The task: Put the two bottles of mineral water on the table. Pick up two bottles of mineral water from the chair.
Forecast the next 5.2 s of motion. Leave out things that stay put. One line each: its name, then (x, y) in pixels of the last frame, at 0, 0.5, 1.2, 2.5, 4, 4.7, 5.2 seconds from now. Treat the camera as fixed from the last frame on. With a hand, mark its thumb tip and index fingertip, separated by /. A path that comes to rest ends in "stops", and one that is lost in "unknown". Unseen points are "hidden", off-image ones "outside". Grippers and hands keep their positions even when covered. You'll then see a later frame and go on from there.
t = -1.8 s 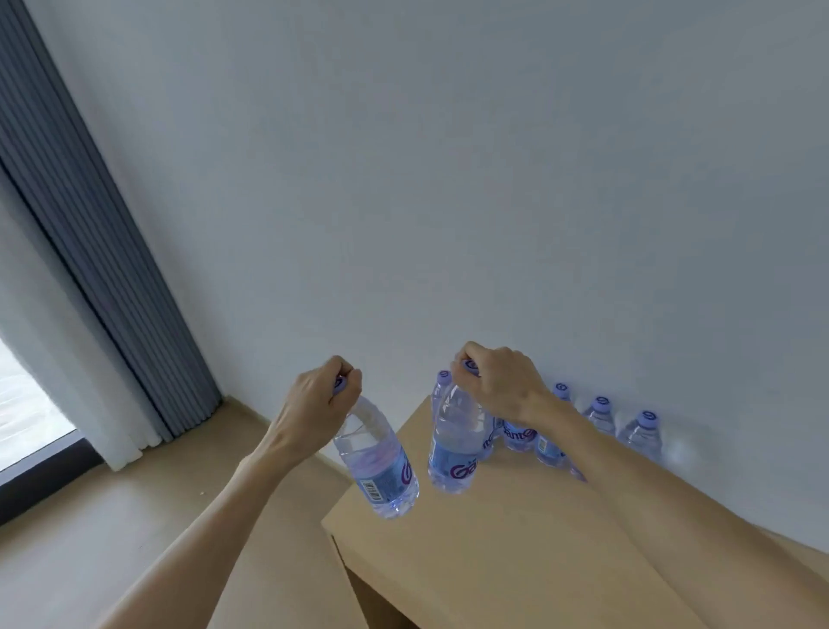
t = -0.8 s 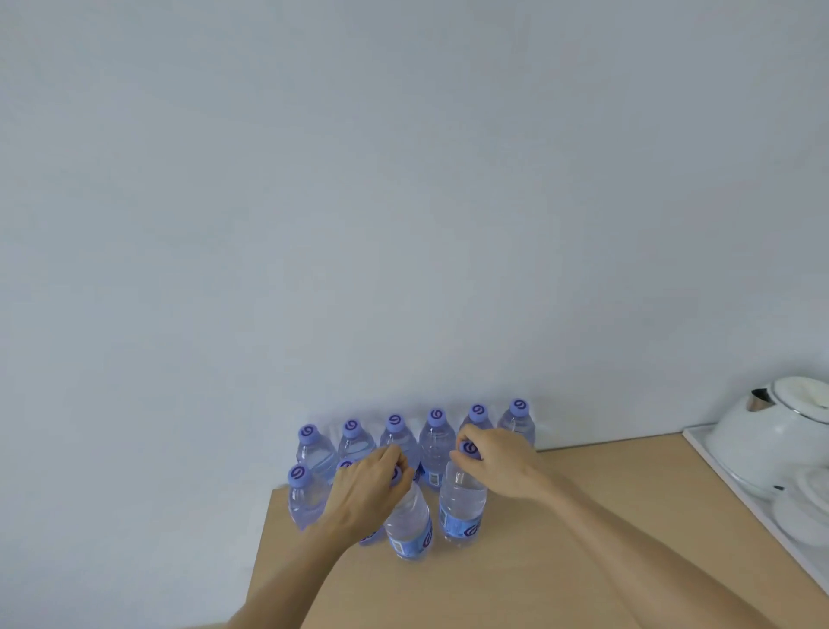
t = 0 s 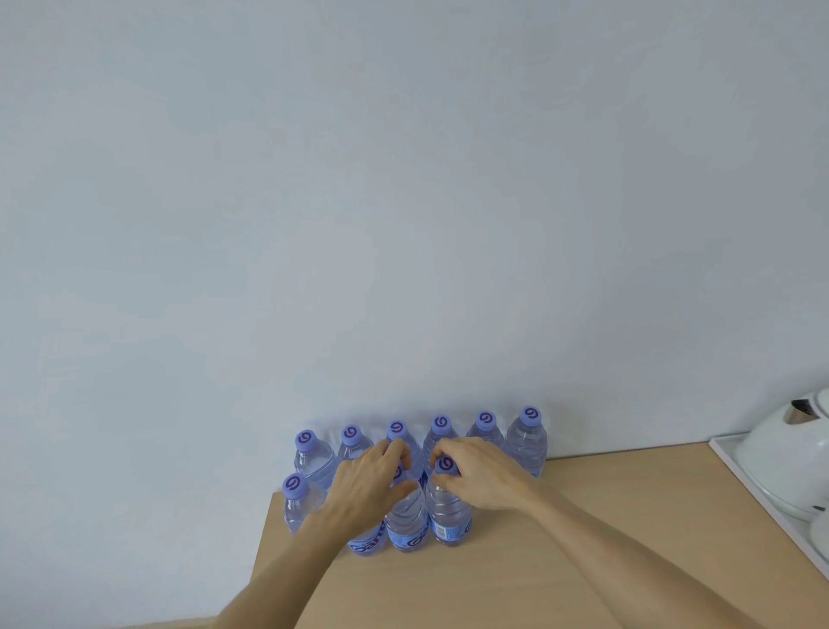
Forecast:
water bottle with blue label: (405, 514) (406, 511) (385, 511) hidden hidden hidden hidden
left hand: (417, 478)/(404, 459) (409, 489)/(401, 456) (393, 391)/(394, 380) unknown
right hand: (435, 474)/(438, 467) (435, 478)/(438, 464) (459, 427)/(469, 414) unknown

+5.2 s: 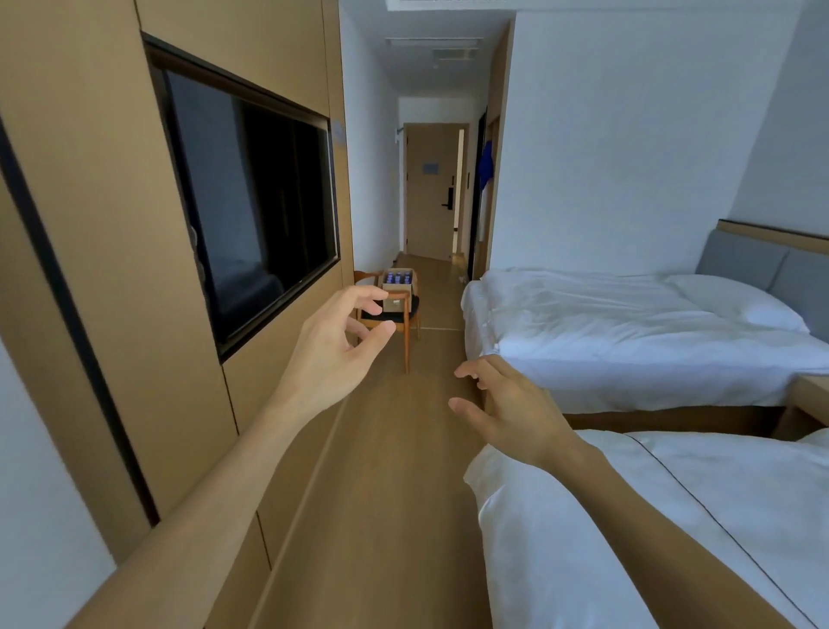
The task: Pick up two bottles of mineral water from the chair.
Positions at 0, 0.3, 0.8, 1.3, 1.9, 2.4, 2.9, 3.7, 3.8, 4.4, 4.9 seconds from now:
left hand: (390, 325)/(388, 295) (401, 274)/(399, 254) (388, 247)/(387, 233) (392, 230)/(392, 221) (404, 216)/(403, 210) (404, 214)/(403, 210) (413, 214)/(413, 211) (404, 224)/(404, 222) (401, 226)/(402, 223) (394, 250)/(394, 251) (397, 270)/(396, 273)
right hand: (452, 398)/(455, 372) (445, 325)/(446, 312) (418, 281)/(419, 272) (415, 255)/(418, 251) (422, 234)/(423, 231) (421, 231)/(422, 228) (426, 230)/(426, 228) (415, 234)/(414, 234) (413, 235)/(412, 235) (406, 257)/(406, 258) (407, 271)/(403, 273)

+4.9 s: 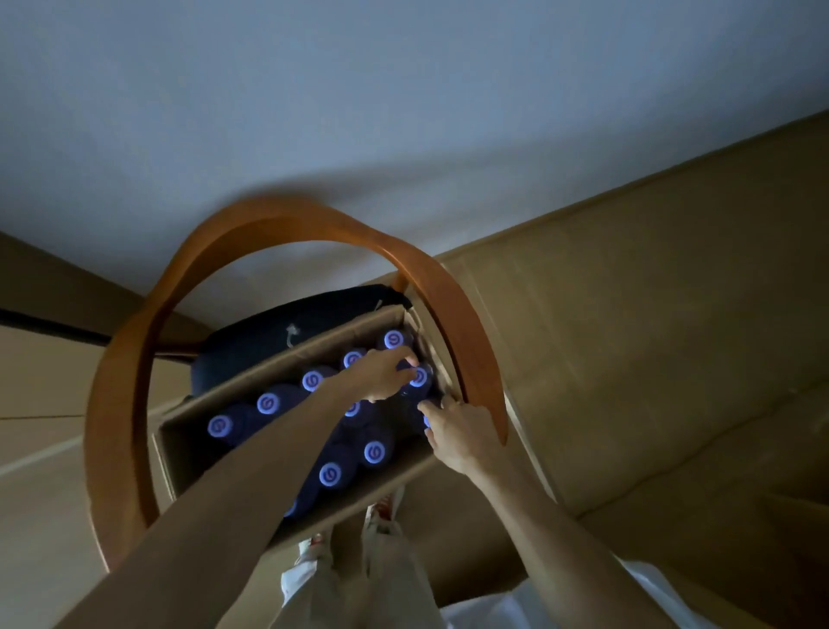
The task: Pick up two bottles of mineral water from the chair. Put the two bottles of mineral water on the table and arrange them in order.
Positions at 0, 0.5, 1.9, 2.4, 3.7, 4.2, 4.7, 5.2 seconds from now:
water bottle with blue label: (426, 425) (427, 424) outside hidden hidden hidden hidden hidden
right hand: (426, 424)/(420, 399) (417, 431)/(420, 416) unknown

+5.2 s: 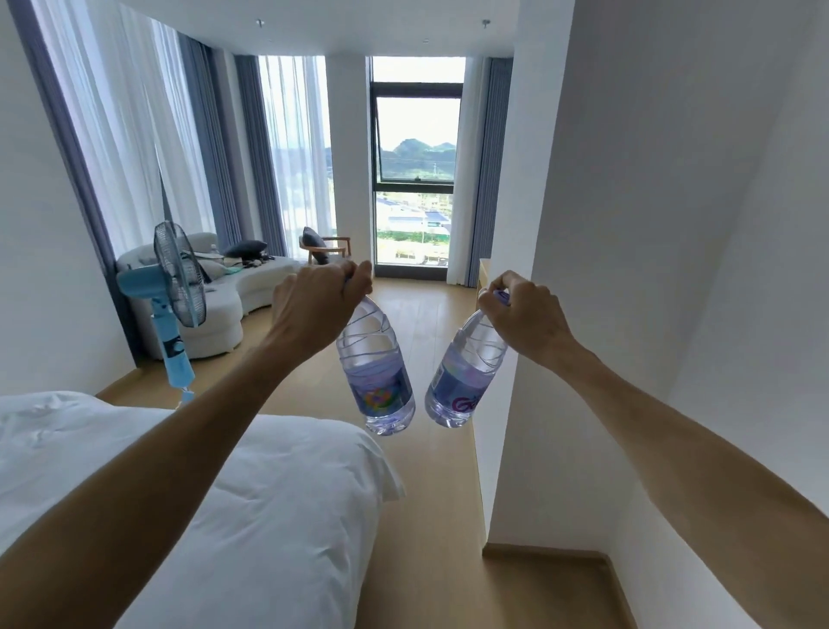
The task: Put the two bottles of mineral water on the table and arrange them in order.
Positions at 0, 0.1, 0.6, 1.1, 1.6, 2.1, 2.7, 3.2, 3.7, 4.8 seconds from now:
water bottle with colorful label: (374, 363) (377, 336) (378, 284) (378, 250) (380, 235) (393, 226) (415, 216) (433, 213) (462, 216) (514, 232)
water bottle with blue label: (466, 366) (455, 340) (432, 287) (415, 253) (407, 239) (418, 229) (437, 220) (453, 215) (481, 220) (522, 235)
left hand: (364, 261)/(358, 290) (367, 246)/(363, 273) (375, 223)/(369, 243) (375, 205)/(368, 221) (378, 200)/(375, 211) (393, 197)/(388, 206) (415, 191)/(410, 200) (434, 192)/(430, 199) (464, 197)/(462, 204) (525, 222)/(520, 223)
right hand: (485, 290)/(488, 295) (471, 274)/(474, 279) (439, 242)/(442, 246) (420, 221)/(423, 224) (412, 215)/(415, 218) (424, 210)/(425, 212) (442, 203)/(444, 205) (460, 202)/(461, 204) (488, 208)/(489, 210) (532, 228)/(531, 229)

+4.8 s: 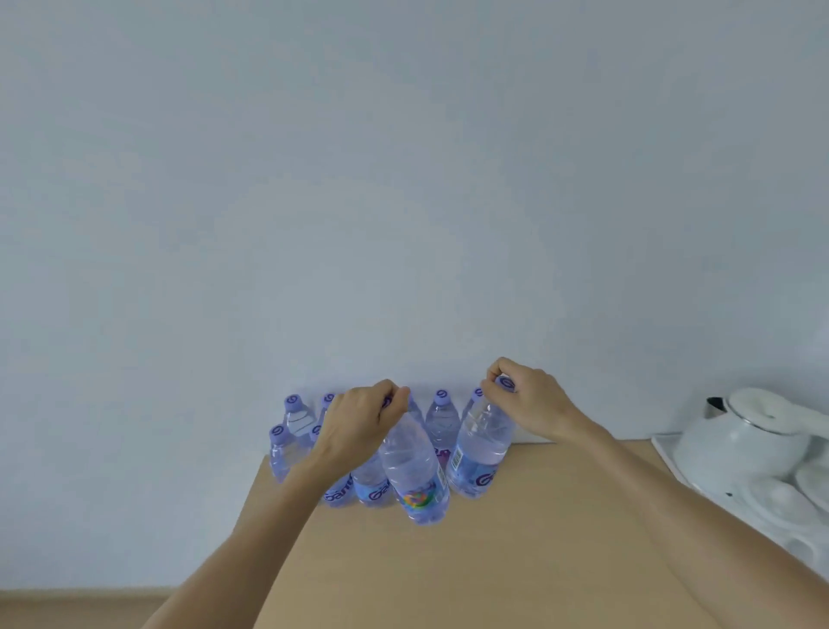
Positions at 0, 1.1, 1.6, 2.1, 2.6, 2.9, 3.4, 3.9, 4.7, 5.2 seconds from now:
water bottle with colorful label: (412, 464) (444, 459) stops
water bottle with blue label: (442, 424) (442, 424) (442, 424) (442, 424) (442, 424) (442, 424) (442, 424) (427, 421) (403, 417) (404, 417)
left hand: (399, 392)/(379, 415) (455, 428)/(450, 428) (443, 419)/(442, 400) (316, 389)/(320, 379) (284, 409)/(294, 389) (287, 408)/(299, 394) (295, 410)/(288, 401) (321, 399)/(320, 378) (372, 407)/(362, 397) (373, 405)/(365, 396)
right hand: (487, 384)/(494, 393) (477, 434)/(485, 424) (458, 415)/(474, 401) (366, 386)/(377, 388) (315, 409)/(336, 401) (316, 404)/(334, 401) (323, 402)/(324, 390) (362, 405)/(364, 381) (392, 405)/(420, 399) (395, 405)/(406, 388)

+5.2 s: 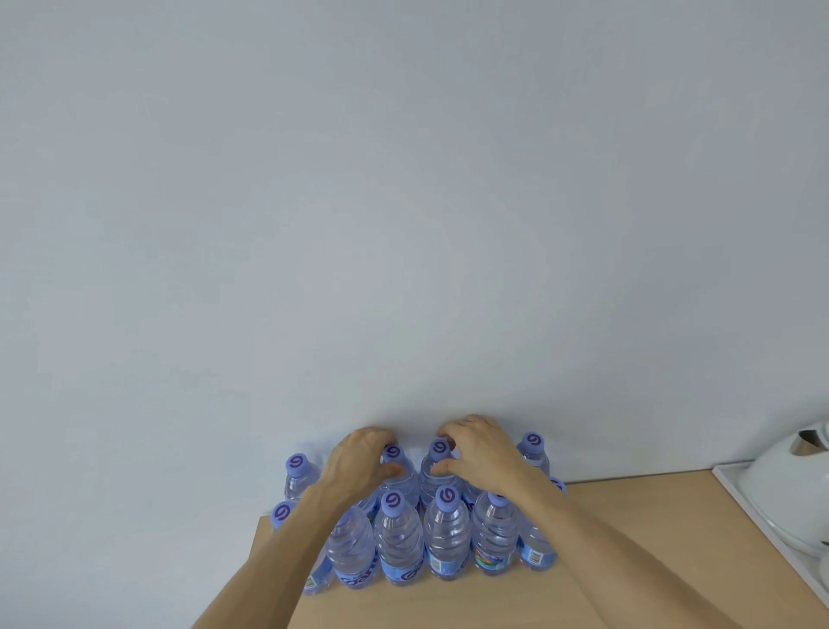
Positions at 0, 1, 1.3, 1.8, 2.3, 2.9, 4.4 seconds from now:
water bottle with blue label: (532, 460) (532, 460) (530, 466) (532, 466) (524, 477) stops
left hand: (402, 462)/(389, 449) (456, 454)/(446, 427) (500, 458)/(473, 443) (493, 454)/(484, 435) (420, 421)/(421, 419) (299, 512)/(270, 518) (291, 520)/(280, 511)
right hand: (431, 462)/(440, 435) (500, 453)/(497, 421) (531, 455)/(530, 423) (527, 455)/(528, 433) (473, 435)/(475, 423) (339, 521)/(320, 495) (340, 521)/(324, 497)

